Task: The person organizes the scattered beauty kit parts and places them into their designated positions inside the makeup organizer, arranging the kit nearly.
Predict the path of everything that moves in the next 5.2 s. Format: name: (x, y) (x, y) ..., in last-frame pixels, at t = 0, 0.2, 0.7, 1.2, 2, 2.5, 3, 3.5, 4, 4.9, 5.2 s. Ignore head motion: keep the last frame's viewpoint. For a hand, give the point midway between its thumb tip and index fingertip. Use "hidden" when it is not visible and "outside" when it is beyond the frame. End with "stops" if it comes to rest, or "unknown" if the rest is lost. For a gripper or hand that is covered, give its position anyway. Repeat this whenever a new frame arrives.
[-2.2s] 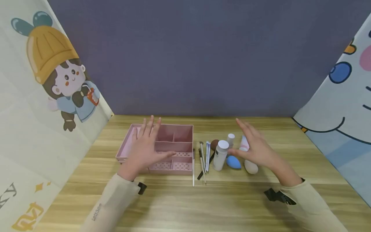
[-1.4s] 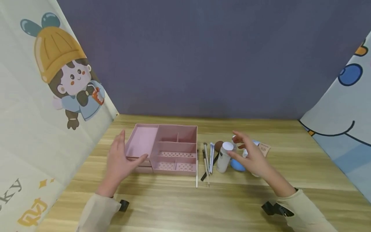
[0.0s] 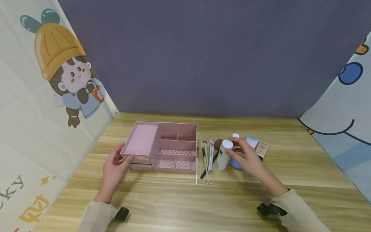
white cylindrical bottle: (224, 155) (224, 156) (224, 155) (220, 151) (216, 142) (206, 136) (198, 132) (191, 127) (182, 123) (171, 124) (170, 127)
right hand: (230, 146) (230, 146) (228, 145) (225, 141) (220, 131) (209, 125) (201, 120) (193, 114) (184, 110) (171, 112) (169, 117)

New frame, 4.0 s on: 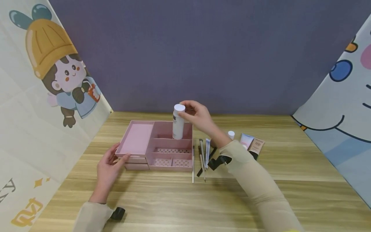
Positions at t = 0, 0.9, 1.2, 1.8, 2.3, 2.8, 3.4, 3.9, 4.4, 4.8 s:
white cylindrical bottle: (179, 122) (167, 122) (166, 125) (162, 129) (161, 130) stops
right hand: (180, 109) (167, 111) (165, 115) (162, 122) (160, 124) (158, 124) (157, 124) (159, 121) (168, 118) (181, 113)

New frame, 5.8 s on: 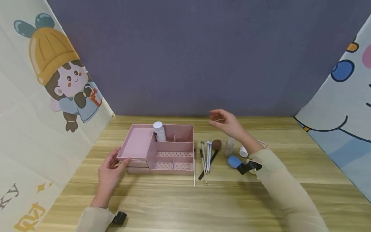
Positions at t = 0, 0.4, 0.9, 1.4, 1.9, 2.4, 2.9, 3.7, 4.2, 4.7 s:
small foundation bottle with white cap: (230, 146) (230, 146) (230, 146) (230, 146) (229, 146) (229, 146) (229, 146) (225, 138) (218, 134) (213, 132)
right hand: (212, 117) (227, 120) (233, 128) (234, 134) (234, 138) (234, 138) (234, 138) (232, 127) (225, 122) (219, 119)

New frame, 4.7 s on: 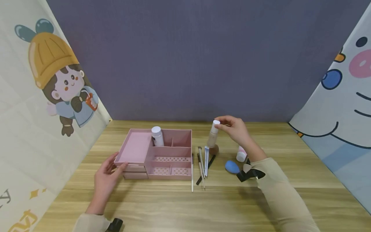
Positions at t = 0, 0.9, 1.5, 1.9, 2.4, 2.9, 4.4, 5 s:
small foundation bottle with white cap: (213, 134) (204, 128) (196, 123) (188, 124) (177, 126) (171, 127) (167, 139) (168, 140)
right hand: (217, 123) (207, 117) (199, 112) (190, 113) (178, 116) (172, 117) (165, 135) (166, 136)

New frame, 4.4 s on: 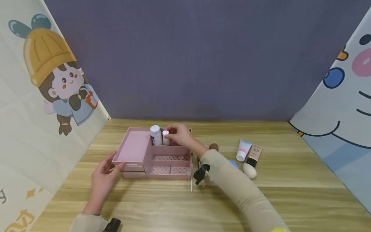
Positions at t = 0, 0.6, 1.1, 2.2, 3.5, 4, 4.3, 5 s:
right hand: (165, 134) (165, 135) (176, 126) (232, 118) (247, 141) (249, 142) (247, 143) (244, 142)

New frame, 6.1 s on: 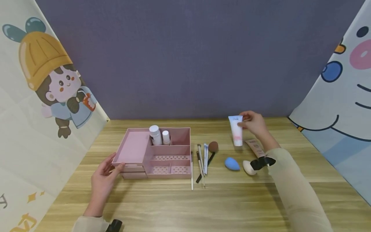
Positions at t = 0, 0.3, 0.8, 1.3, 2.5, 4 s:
pink and blue cream tube: (236, 130) (231, 126) (219, 123) (207, 122) (185, 127) (176, 138)
right hand: (242, 119) (238, 115) (226, 113) (215, 113) (192, 121) (181, 135)

